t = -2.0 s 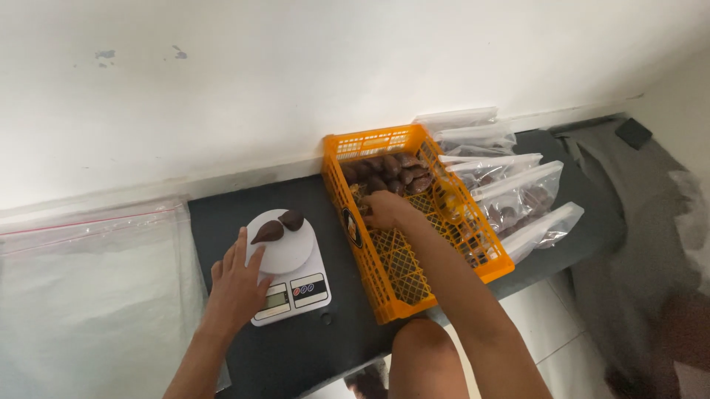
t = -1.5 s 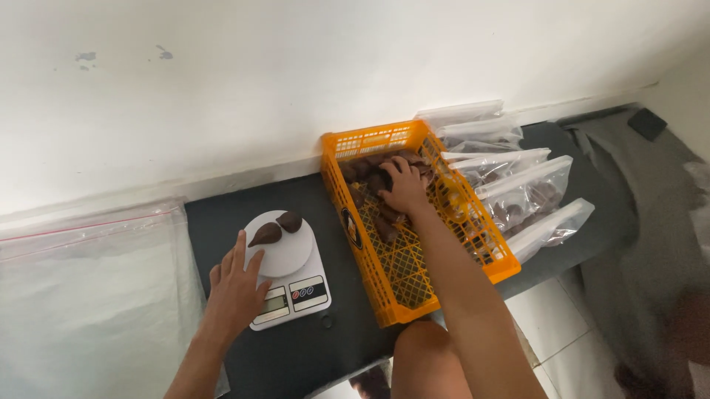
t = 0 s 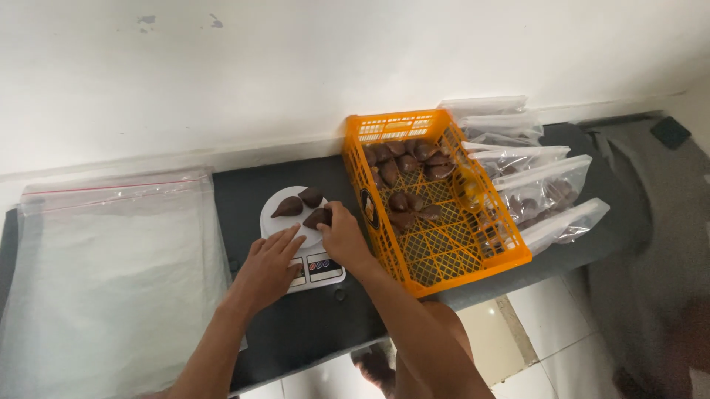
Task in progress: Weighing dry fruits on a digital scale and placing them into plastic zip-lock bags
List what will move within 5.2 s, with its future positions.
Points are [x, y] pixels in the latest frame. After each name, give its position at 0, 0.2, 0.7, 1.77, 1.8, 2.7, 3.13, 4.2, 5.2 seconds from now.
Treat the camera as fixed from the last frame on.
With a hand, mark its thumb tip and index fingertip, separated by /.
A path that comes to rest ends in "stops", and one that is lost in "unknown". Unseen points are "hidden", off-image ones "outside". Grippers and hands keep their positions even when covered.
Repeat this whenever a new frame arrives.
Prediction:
small round dark brown fruit: [311, 197] [311, 197] [318, 181] [310, 159] [310, 160] [304, 193] stops
brown teardrop fruit: [429, 213] [429, 213] [429, 213] [429, 213] [429, 213] [429, 209] [429, 207] [355, 202] [300, 229]
left hand: [299, 267]/[304, 237] [298, 267]/[302, 235] [302, 261]/[300, 228] [285, 252]/[282, 222] [284, 252]/[282, 222] [284, 259]/[280, 228] [289, 266]/[288, 240] [287, 248]/[293, 228] [270, 251]/[269, 228]
right hand: [319, 224]/[324, 206] [318, 221]/[324, 206] [310, 225]/[322, 201] [301, 163]/[321, 163] [301, 162]/[320, 164] [326, 188]/[318, 165] [424, 190]/[426, 175] [360, 206]/[358, 197] [301, 240]/[306, 221]

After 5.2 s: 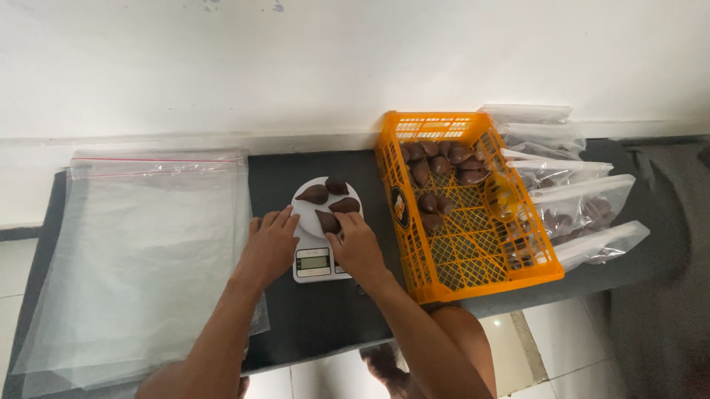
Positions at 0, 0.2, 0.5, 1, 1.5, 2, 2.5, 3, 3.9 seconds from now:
dark brown teardrop fruit: [427, 203] [427, 203] [427, 203] [427, 203] [427, 203] [427, 203] [429, 201] [435, 190] [294, 223]
left hand: [296, 240]/[297, 217] [297, 242]/[297, 218] [298, 244]/[297, 219] [298, 244]/[296, 219] [297, 245]/[294, 219] [296, 247]/[294, 224] [294, 254]/[293, 224] [295, 265]/[291, 233] [305, 237]/[285, 216]
right hand: [328, 233]/[335, 214] [331, 233]/[335, 215] [340, 234]/[331, 224] [336, 229]/[329, 226] [336, 229]/[329, 220] [460, 192]/[467, 183] [432, 210]/[438, 185] [432, 198]/[439, 180] [313, 259]/[311, 236]

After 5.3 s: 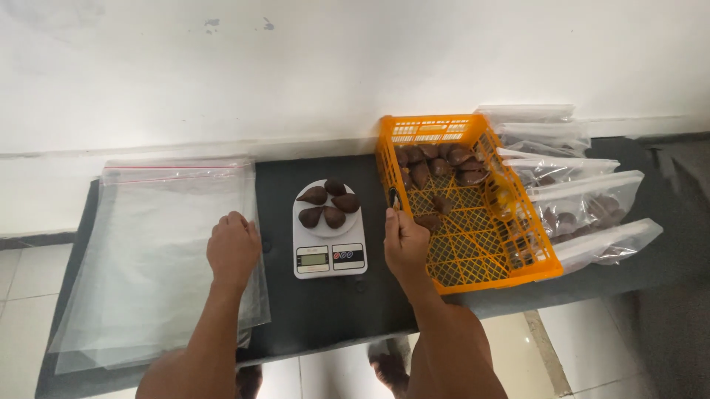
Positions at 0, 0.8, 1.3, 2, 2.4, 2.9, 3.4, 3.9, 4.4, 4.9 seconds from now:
clear zip-lock bag with red seal: [172, 255] [172, 255] [172, 255] [207, 265] [196, 290] [170, 327] [154, 337] [178, 327] [128, 231] [202, 230]
left hand: [251, 223]/[244, 231] [233, 259]/[229, 259] [218, 251]/[220, 250] [181, 283]/[200, 278] [117, 293]/[121, 277] [288, 331]/[277, 321] [229, 334]/[237, 334] [128, 358]/[143, 353] outside [135, 340]/[133, 337]
right hand: [391, 212]/[387, 238] [370, 226]/[378, 251] [357, 235]/[366, 256] [330, 235]/[362, 183] [307, 263]/[305, 267] [294, 307]/[293, 308] [270, 318]/[269, 316] [304, 260]/[301, 257] [297, 148]/[277, 137] [312, 264]/[327, 272]

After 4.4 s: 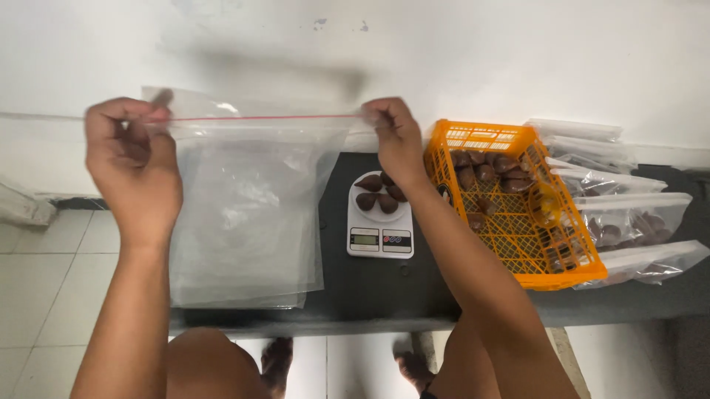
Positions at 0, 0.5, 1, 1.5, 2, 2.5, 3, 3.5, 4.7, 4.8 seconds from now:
clear zip-lock bag with red seal: [250, 166] [284, 188] [276, 216] [274, 212] [282, 208] [286, 208] [285, 224] [288, 220] [293, 232] [298, 235]
left hand: [151, 124]/[146, 111] [219, 273]/[219, 269] [233, 293]/[221, 288] [227, 283]/[218, 280] [234, 272]/[227, 270] [244, 269]/[241, 268] [225, 273]/[229, 269] [240, 276]/[237, 273] [233, 277]/[232, 272] [236, 272]/[240, 268]
right hand: [380, 122]/[367, 110] [370, 233]/[383, 241] [361, 258]/[362, 247] [357, 252]/[360, 240] [364, 244]/[369, 236] [368, 240]/[366, 230] [372, 233]/[370, 234] [365, 244]/[367, 242] [378, 231]/[379, 231] [377, 228]/[379, 233]

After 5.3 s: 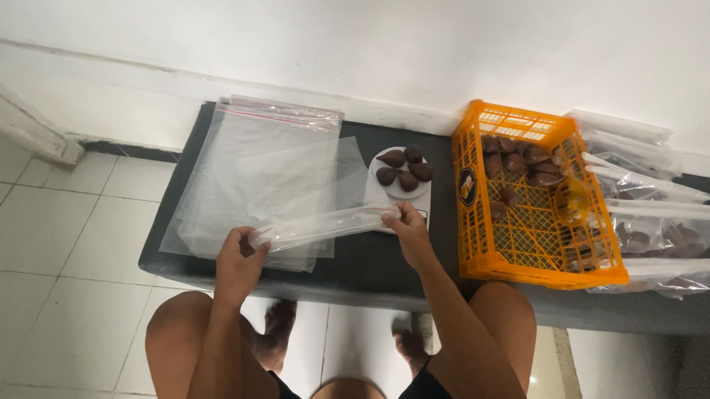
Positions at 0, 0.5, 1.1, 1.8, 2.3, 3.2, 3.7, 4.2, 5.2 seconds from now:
clear zip-lock bag with red seal: [308, 199] [300, 195] [306, 193] [309, 191] [314, 208] [300, 198] [325, 193] [314, 193] [318, 219]
left hand: [269, 244]/[257, 234] [237, 237]/[237, 227] [265, 241]/[260, 228] [273, 238]/[272, 229] [267, 246]/[263, 235] [244, 235]/[240, 221] [269, 232]/[266, 223] [255, 235]/[248, 225] [248, 236]/[245, 242]
right hand: [383, 220]/[391, 214] [370, 231]/[380, 224] [390, 215]/[390, 209] [377, 216]/[372, 212] [387, 230]/[384, 207] [374, 226]/[369, 217] [402, 213]/[407, 198] [393, 216]/[398, 203] [391, 216]/[390, 214]

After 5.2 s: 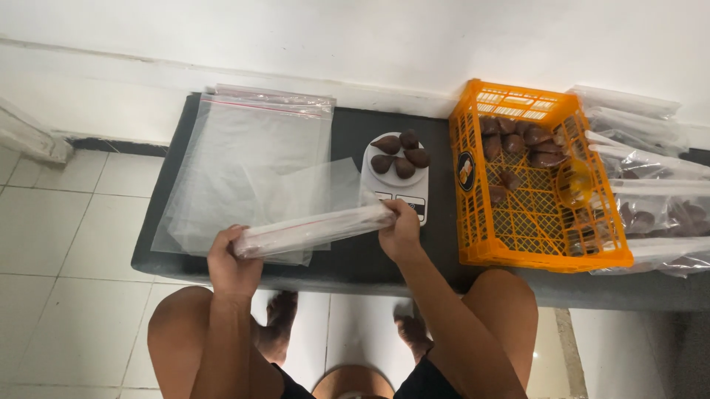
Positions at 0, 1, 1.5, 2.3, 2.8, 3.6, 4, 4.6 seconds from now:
clear zip-lock bag with red seal: [311, 211] [308, 194] [326, 206] [321, 205] [330, 191] [342, 205] [340, 213] [341, 198]
left hand: [238, 232]/[235, 238] [237, 230]/[224, 211] [258, 231]/[256, 220] [257, 229]/[249, 219] [265, 222]/[257, 205] [271, 219]/[268, 213] [273, 223]/[271, 219] [266, 220]/[263, 213]
right hand: [387, 204]/[386, 202] [397, 199]/[399, 184] [399, 196]/[401, 189] [397, 209]/[397, 196] [412, 193]/[417, 178] [418, 200]/[414, 191] [407, 196]/[399, 197] [427, 196]/[425, 196]

